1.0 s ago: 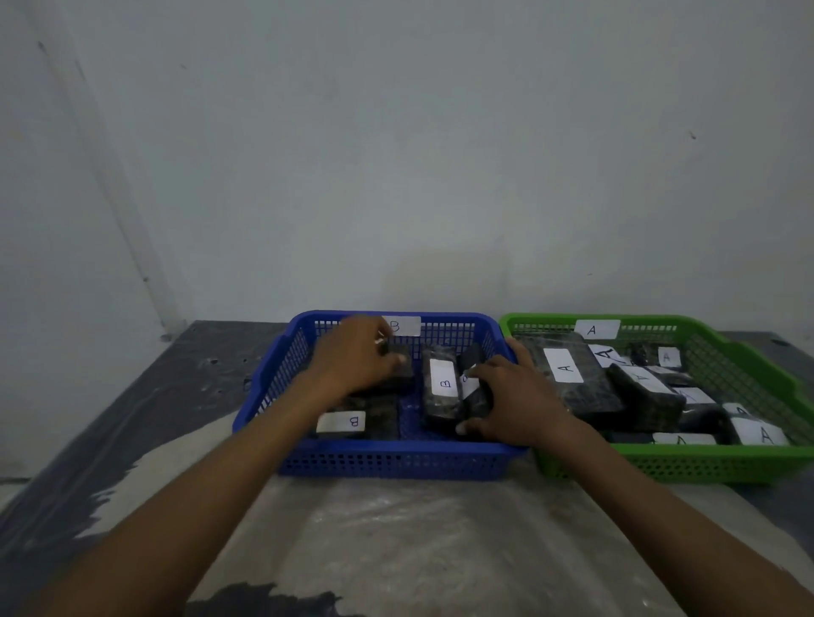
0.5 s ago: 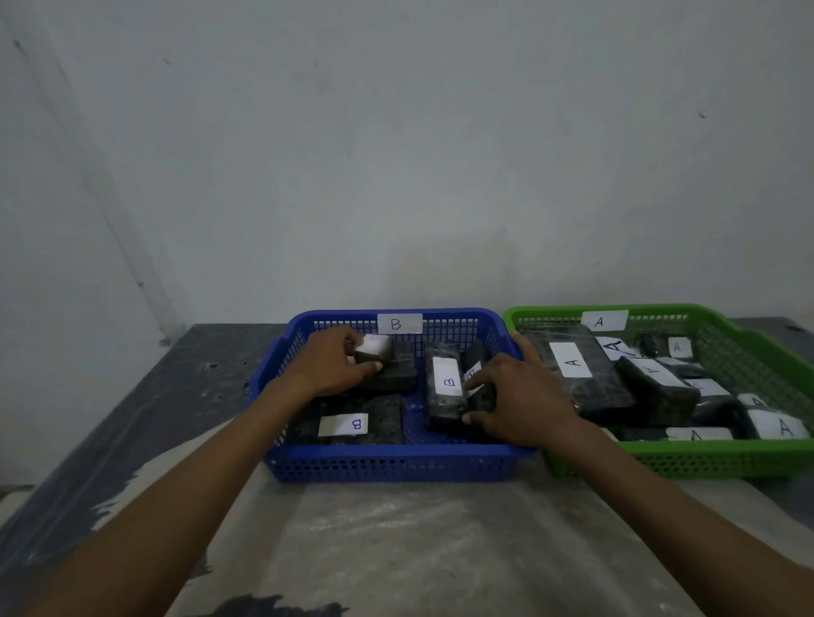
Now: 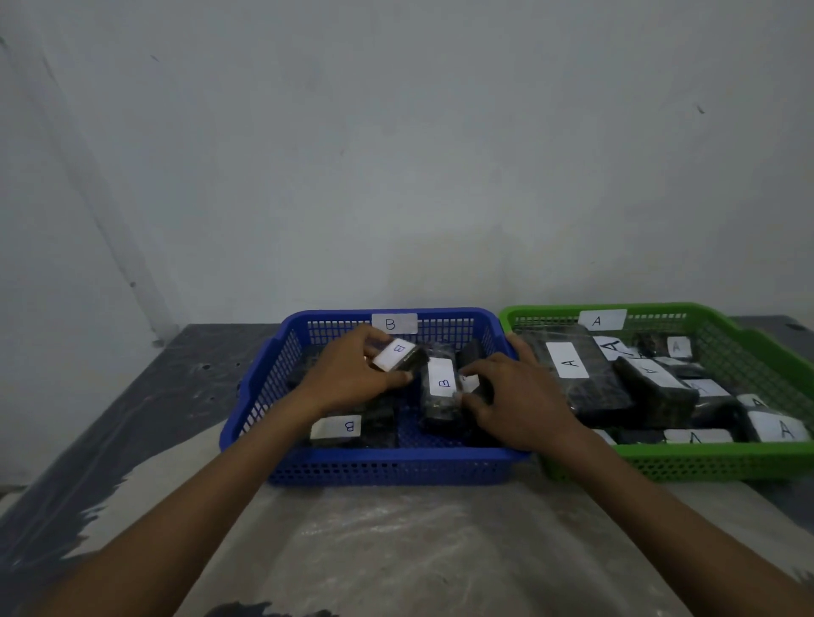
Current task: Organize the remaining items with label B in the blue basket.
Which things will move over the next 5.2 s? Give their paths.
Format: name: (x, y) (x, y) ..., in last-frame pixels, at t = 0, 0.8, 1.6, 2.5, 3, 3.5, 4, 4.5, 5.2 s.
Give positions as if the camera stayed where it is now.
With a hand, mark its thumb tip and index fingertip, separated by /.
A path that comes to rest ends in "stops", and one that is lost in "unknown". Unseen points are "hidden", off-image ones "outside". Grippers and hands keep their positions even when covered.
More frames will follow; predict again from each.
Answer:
small black box with B label: (397, 355) (439, 425) (427, 440) stops
wide flat black package with small B label: (307, 366) (307, 366) (307, 366) (360, 329) (351, 329) (354, 322) (298, 292) (322, 308) (356, 375)
narrow black package with B label: (472, 374) hidden (472, 396) (469, 370) (459, 350) (458, 374) (455, 371) hidden hidden
small thin black packet with B label: hidden hidden hidden hidden (321, 390) (321, 390) (317, 393) (366, 353) (418, 341)
left hand: (413, 374)/(391, 340) (338, 449)/(351, 393) (346, 455)/(365, 385) (365, 390)/(362, 341) (342, 354)/(345, 352) (352, 339)/(358, 324) (315, 315)/(311, 297) (323, 331)/(325, 312) (346, 394)/(342, 382)
right hand: (457, 390)/(461, 367) (439, 409)/(419, 380) (445, 377)/(426, 362) (481, 408)/(457, 358) (476, 361)/(455, 344) (444, 381)/(439, 359) (322, 392)/(334, 374) (383, 357)/(376, 348) (442, 358)/(444, 352)

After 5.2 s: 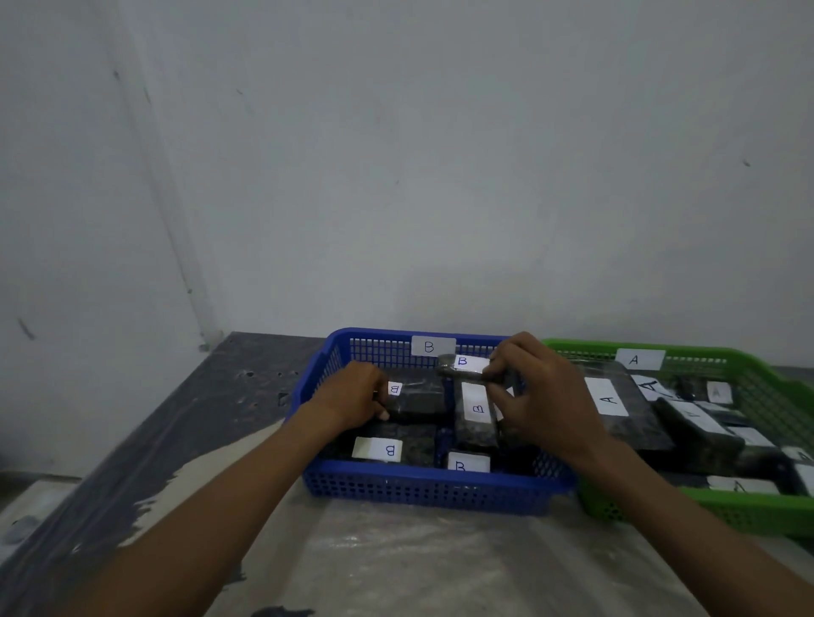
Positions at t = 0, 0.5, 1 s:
small thin black packet with B label: (468, 366) (424, 368) (379, 367)
left hand: (387, 412)/(383, 400) (414, 385)/(420, 342) (367, 366)/(374, 349)
right hand: (489, 384)/(492, 380) (443, 386)/(447, 378) (460, 395)/(453, 366)

